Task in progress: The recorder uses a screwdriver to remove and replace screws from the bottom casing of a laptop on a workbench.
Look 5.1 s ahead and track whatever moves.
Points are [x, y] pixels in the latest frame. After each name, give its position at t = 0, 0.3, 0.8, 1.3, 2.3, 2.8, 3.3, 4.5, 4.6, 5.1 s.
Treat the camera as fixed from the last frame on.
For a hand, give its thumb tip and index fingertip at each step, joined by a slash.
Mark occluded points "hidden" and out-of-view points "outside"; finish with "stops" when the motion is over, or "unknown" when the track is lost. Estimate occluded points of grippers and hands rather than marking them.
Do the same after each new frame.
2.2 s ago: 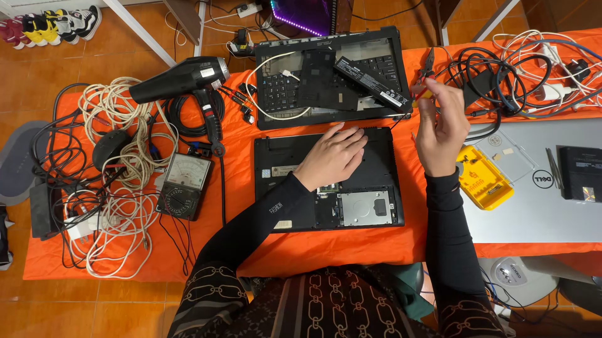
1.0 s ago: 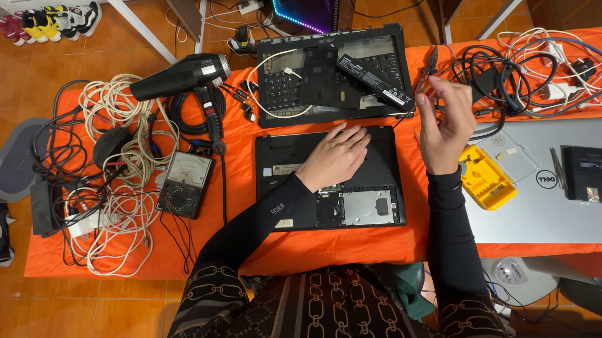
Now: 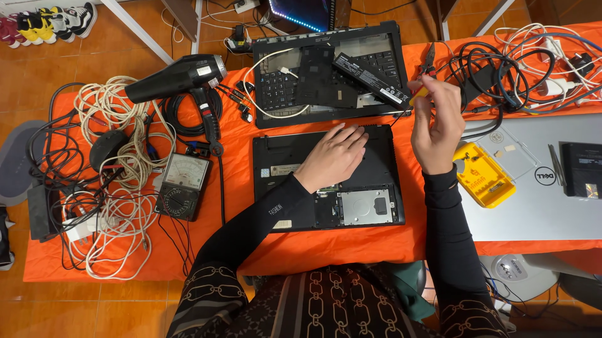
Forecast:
yellow and red handled screwdriver: [416, 98] [418, 99] [422, 97] [420, 98] [423, 96] [424, 101] [418, 102] [436, 98] [438, 98] [439, 106]
left hand: [362, 153]/[364, 136] [362, 154]/[364, 136] [362, 154]/[364, 137] [362, 154]/[364, 136] [367, 156]/[370, 133] [369, 161]/[380, 141] [374, 161]/[379, 141] [370, 155]/[379, 135] [369, 155]/[379, 135] [372, 160]/[382, 138]
right hand: [416, 96]/[422, 79] [413, 95]/[424, 84] [419, 95]/[430, 78] [417, 95]/[430, 83] [415, 95]/[430, 84] [418, 100]/[423, 95] [410, 100]/[420, 92] [442, 96]/[456, 84] [448, 97]/[464, 81] [450, 103]/[461, 93]

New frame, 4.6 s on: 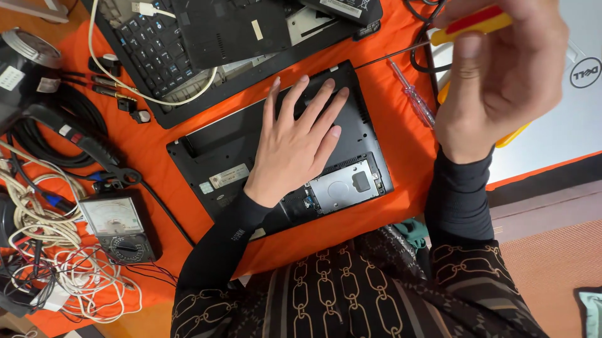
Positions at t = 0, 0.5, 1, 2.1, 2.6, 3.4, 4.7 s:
yellow and red handled screwdriver: [442, 37] [445, 58] [493, 71] outside outside outside [455, 202]
left hand: [337, 129]/[344, 92] [343, 141]/[350, 102] [345, 148]/[353, 111] [339, 148]/[351, 116] [345, 149]/[355, 115] stops
right hand: [463, 27]/outside [467, 46]/[494, 27] [516, 60]/[558, 42] outside outside outside [433, 218]/[432, 227]

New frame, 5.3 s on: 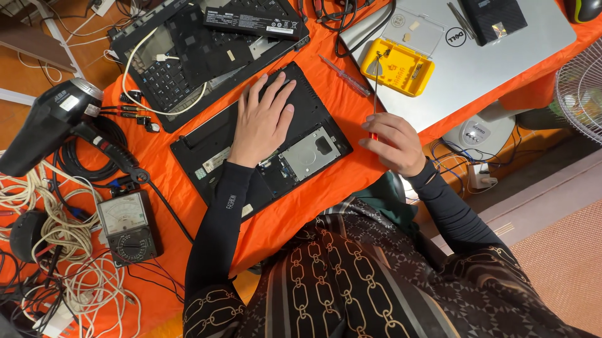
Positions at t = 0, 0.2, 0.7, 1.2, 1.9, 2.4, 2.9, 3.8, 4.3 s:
yellow and red handled screwdriver: [374, 115] [377, 112] [448, 104] [497, 78] [446, 108] [443, 112] [439, 111] [436, 106] [445, 103]
right hand: [369, 142]/[363, 138] [378, 138]/[367, 136] [457, 108]/[471, 110] [529, 85]/[509, 96] [453, 118]/[460, 121] [450, 119]/[457, 122] [445, 118]/[452, 121] [442, 114]/[448, 116] [454, 109]/[462, 110]

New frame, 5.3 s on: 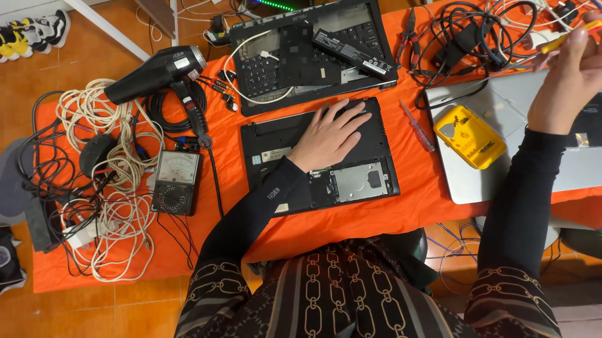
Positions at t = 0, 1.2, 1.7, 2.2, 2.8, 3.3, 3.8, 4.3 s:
yellow and red handled screwdriver: [548, 47] hidden [481, 100] [484, 100] [482, 103] [467, 93] [453, 84] [440, 75]
left hand: [357, 136]/[367, 115] [361, 136]/[372, 115] [362, 134]/[374, 113] [362, 133]/[374, 112] [362, 135]/[374, 114] [363, 137]/[375, 117] [367, 142]/[375, 121] [371, 142]/[379, 121]

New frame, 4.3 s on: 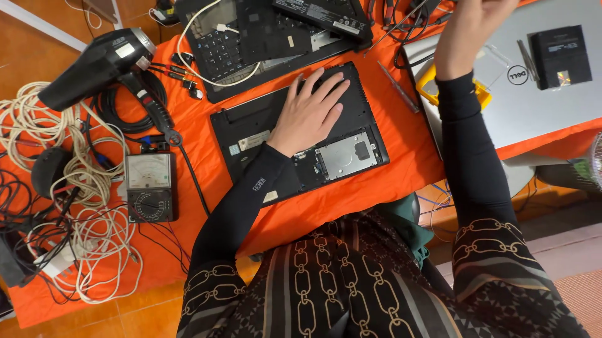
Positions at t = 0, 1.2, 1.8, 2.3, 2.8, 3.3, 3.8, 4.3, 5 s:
yellow and red handled screwdriver: [406, 19] outside [400, 5] [377, 27] [378, 29] [380, 28] [378, 25] [381, 27] [388, 27]
right hand: outside outside outside [380, 24]/[382, 1] [387, 23]/outside [381, 25]/outside [378, 30]/[386, 1] [387, 28]/[393, 6] [388, 23]/outside

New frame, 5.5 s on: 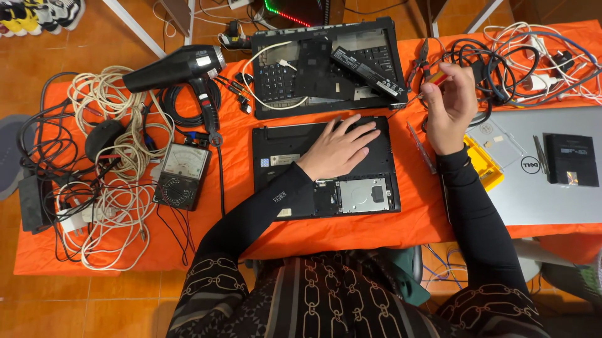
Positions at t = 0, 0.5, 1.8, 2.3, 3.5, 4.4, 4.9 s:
yellow and red handled screwdriver: [428, 86] [425, 81] [429, 86] [427, 83] [416, 92] [423, 77] [422, 87]
left hand: [366, 152]/[377, 132] [366, 151]/[379, 131] [366, 150]/[378, 131] [369, 152]/[379, 131] [377, 158]/[379, 135] [371, 154]/[375, 132] [368, 153]/[373, 133]
right hand: [426, 85]/[441, 68] [432, 83]/[445, 58] [431, 84]/[444, 61] [433, 84]/[444, 62] [410, 88]/[424, 76] [417, 76]/[424, 59] [415, 80]/[425, 69]

